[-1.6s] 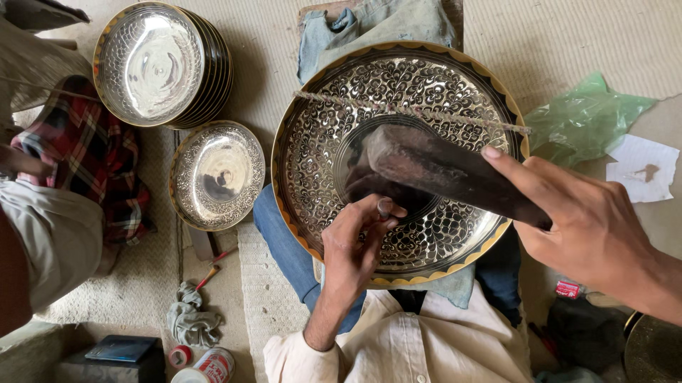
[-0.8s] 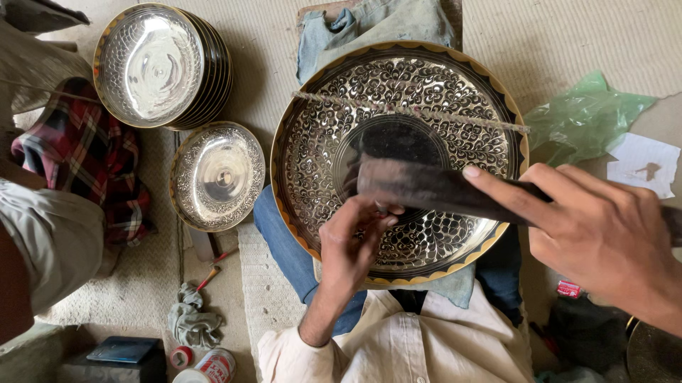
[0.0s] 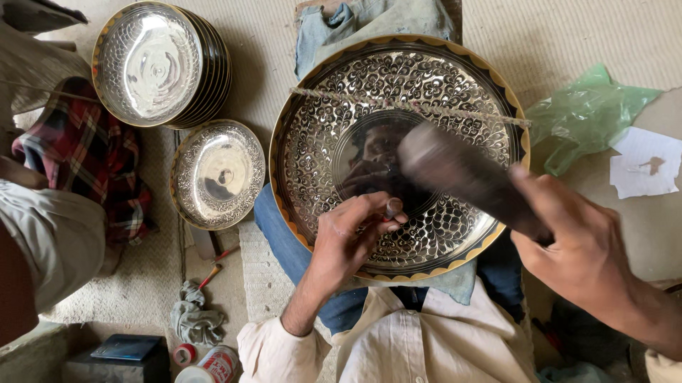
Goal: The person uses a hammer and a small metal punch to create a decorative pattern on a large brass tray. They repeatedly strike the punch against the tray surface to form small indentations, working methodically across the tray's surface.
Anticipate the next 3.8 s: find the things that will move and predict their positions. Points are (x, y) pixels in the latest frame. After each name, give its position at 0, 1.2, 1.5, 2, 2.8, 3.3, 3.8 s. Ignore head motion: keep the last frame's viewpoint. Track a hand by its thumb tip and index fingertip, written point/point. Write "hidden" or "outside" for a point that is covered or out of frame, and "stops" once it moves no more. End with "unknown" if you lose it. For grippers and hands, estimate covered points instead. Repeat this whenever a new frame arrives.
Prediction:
dark wooden mallet stick: (482, 185) (477, 177) (501, 200) (502, 201) (593, 206) (512, 193) (510, 180)
small metal punch with red band: (391, 211) (391, 211) hidden hidden (407, 197) (421, 199) (429, 199)
left hand: (384, 221)/(391, 203) (391, 221)/(395, 203) (389, 222)/(395, 206) (383, 217)/(390, 201) (417, 212)/(408, 183) (423, 211)/(431, 183) (425, 213)/(431, 194)
right hand: (516, 218)/(499, 171) (524, 220)/(500, 158) (530, 215)/(498, 163) (535, 209)/(488, 163) (516, 233)/(551, 217) (544, 222)/(582, 180) (543, 215)/(550, 154)

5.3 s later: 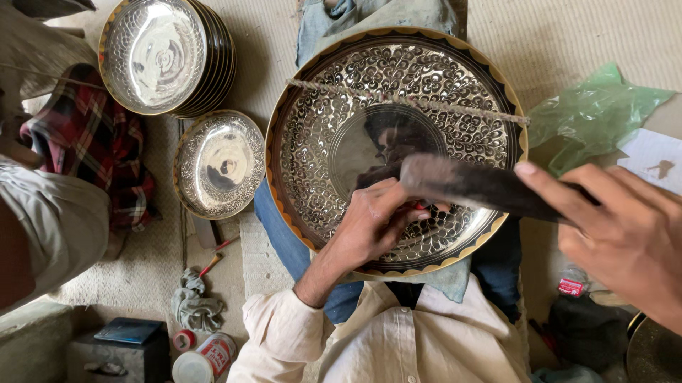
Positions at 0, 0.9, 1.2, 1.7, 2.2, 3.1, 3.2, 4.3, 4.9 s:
dark wooden mallet stick: (517, 194) (638, 161) (511, 171) (522, 199) (498, 183) (534, 163) (505, 182) (508, 176) (501, 186)
left hand: (421, 213)/(435, 185) (410, 210)/(416, 183) (412, 211)/(418, 186) (411, 213)/(422, 189) (413, 215)/(426, 190) (412, 211)/(422, 183) (412, 211)/(423, 182) (408, 219)/(419, 196) (410, 221)/(423, 192)
right hand: (568, 211)/(535, 157) (565, 205)/(613, 168) (542, 213)/(534, 155) (549, 215)/(532, 155) (545, 215)/(525, 158) (543, 211)/(569, 136) (551, 209)/(543, 151) (528, 222)/(531, 162) (540, 226)/(522, 169)

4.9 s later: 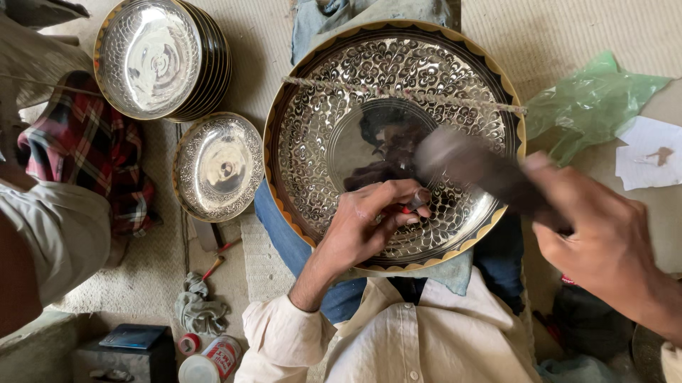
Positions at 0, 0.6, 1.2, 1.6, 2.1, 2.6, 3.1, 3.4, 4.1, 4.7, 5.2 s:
dark wooden mallet stick: (499, 179) (506, 179) (495, 188) (513, 166) (509, 192) (485, 187) (487, 164) (504, 192) (488, 167) (504, 192) (562, 202)
small metal punch with red band: (415, 203) (413, 207) (411, 205) (413, 201) (391, 203) (397, 204) (399, 204) (397, 211) (401, 209) (396, 212) (368, 215)
left hand: (408, 217)/(420, 187) (407, 219)/(420, 191) (406, 215)/(417, 193) (408, 214)/(418, 182) (397, 213)/(392, 192) (401, 214)/(399, 194) (401, 215)/(404, 194) (400, 215)/(403, 194) (401, 220)/(405, 192) (401, 216)/(403, 197) (386, 220)/(374, 209)
right hand: (538, 218)/(519, 161) (542, 218)/(541, 156) (545, 216)/(523, 159) (552, 213)/(539, 147) (552, 210)/(510, 166) (542, 211)/(500, 163) (539, 210)/(500, 152) (545, 204)/(496, 159) (550, 207)/(501, 158) (548, 203)/(509, 153) (517, 224)/(554, 190)

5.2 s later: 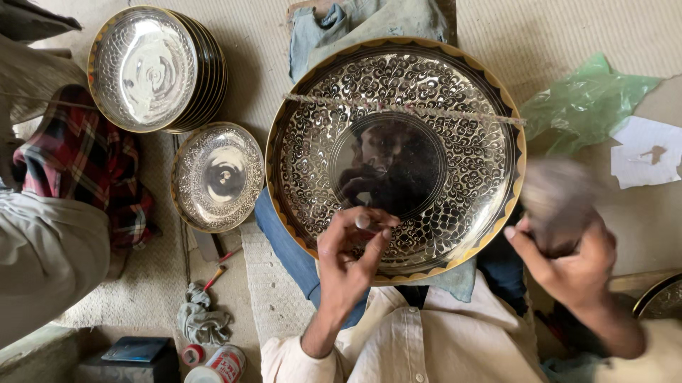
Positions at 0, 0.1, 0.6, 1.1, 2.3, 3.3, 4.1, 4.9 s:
dark wooden mallet stick: (559, 207) (585, 231) (531, 182) (534, 118) (504, 198) (488, 151) (480, 181) (480, 188)
small metal punch with red band: (368, 224) (375, 225) (384, 226) (387, 225) (392, 227) stops
left hand: (386, 229)/(373, 219) (392, 238)/(377, 217) (395, 241)/(379, 215) (398, 241)/(383, 211) (400, 239)/(388, 205) (396, 239)/(387, 211) (399, 238)/(390, 209) (400, 239)/(394, 205)
right hand: (515, 229)/(552, 196) (501, 236)/(525, 229) (524, 236)/(557, 175) (523, 203)/(550, 104) (549, 214)/(470, 178) (524, 199)/(506, 121) (538, 224)/(494, 162) (539, 224)/(492, 164)

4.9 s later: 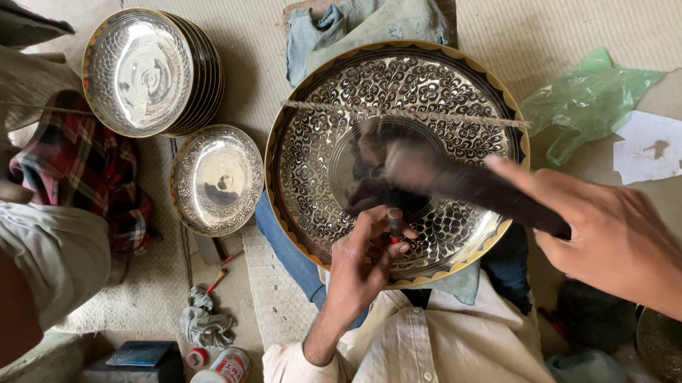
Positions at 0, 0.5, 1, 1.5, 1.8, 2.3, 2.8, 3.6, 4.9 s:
dark wooden mallet stick: (482, 189) (484, 185) (490, 208) (492, 208) (526, 172) (495, 213) (494, 185) (494, 188) (633, 285)
small metal punch with red band: (394, 227) (396, 227) (394, 229) (395, 230) (399, 228) (399, 230) (399, 226) (394, 228) (453, 274)
left hand: (402, 244)/(395, 210) (401, 244)/(397, 214) (398, 242)/(394, 213) (397, 242)/(395, 213) (400, 246)/(399, 212) (394, 247)/(399, 212) (394, 248)/(398, 211) (395, 247)/(399, 214) (436, 286)/(477, 261)
right hand: (542, 225)/(494, 166) (537, 222)/(496, 156) (547, 234)/(496, 172) (550, 231)/(490, 181) (537, 223)/(546, 146) (568, 250)/(498, 190) (545, 234)/(512, 151) (552, 231)/(514, 154) (562, 309)/(601, 294)

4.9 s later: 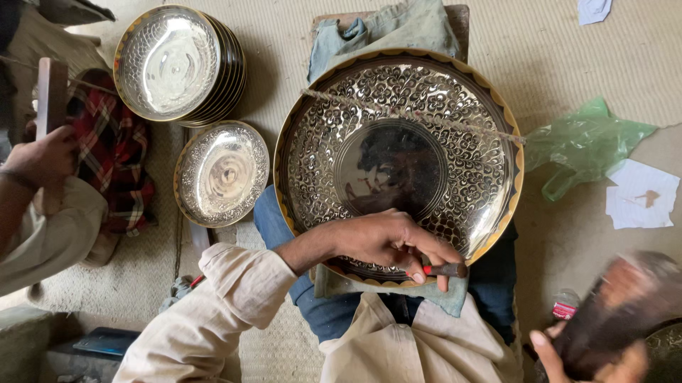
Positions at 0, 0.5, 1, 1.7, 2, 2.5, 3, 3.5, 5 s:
dark wooden mallet stick: (616, 314) (608, 322) (548, 288) (578, 270) (538, 276) (586, 262) (525, 270) (583, 248) (518, 238)
small metal punch with red band: (441, 270) (441, 269) (444, 261) (445, 259) (446, 259) (447, 260) (443, 259) (442, 255) (447, 245)
left hand: (423, 281)/(465, 259) (423, 282)/(463, 268) (427, 273)/(468, 249) (417, 264)/(469, 244) (407, 260)/(469, 244) (415, 265)/(469, 247) (413, 261)/(468, 244) (427, 269)/(466, 243) (424, 259)/(467, 234)
right hand: (545, 332)/(584, 321) (552, 329)/(590, 303) (540, 333)/(542, 324) (560, 312)/(599, 260) (562, 317)/(569, 264) (565, 305)/(609, 248) (554, 315)/(552, 262) (520, 285)/(598, 257) (538, 281)/(545, 232)

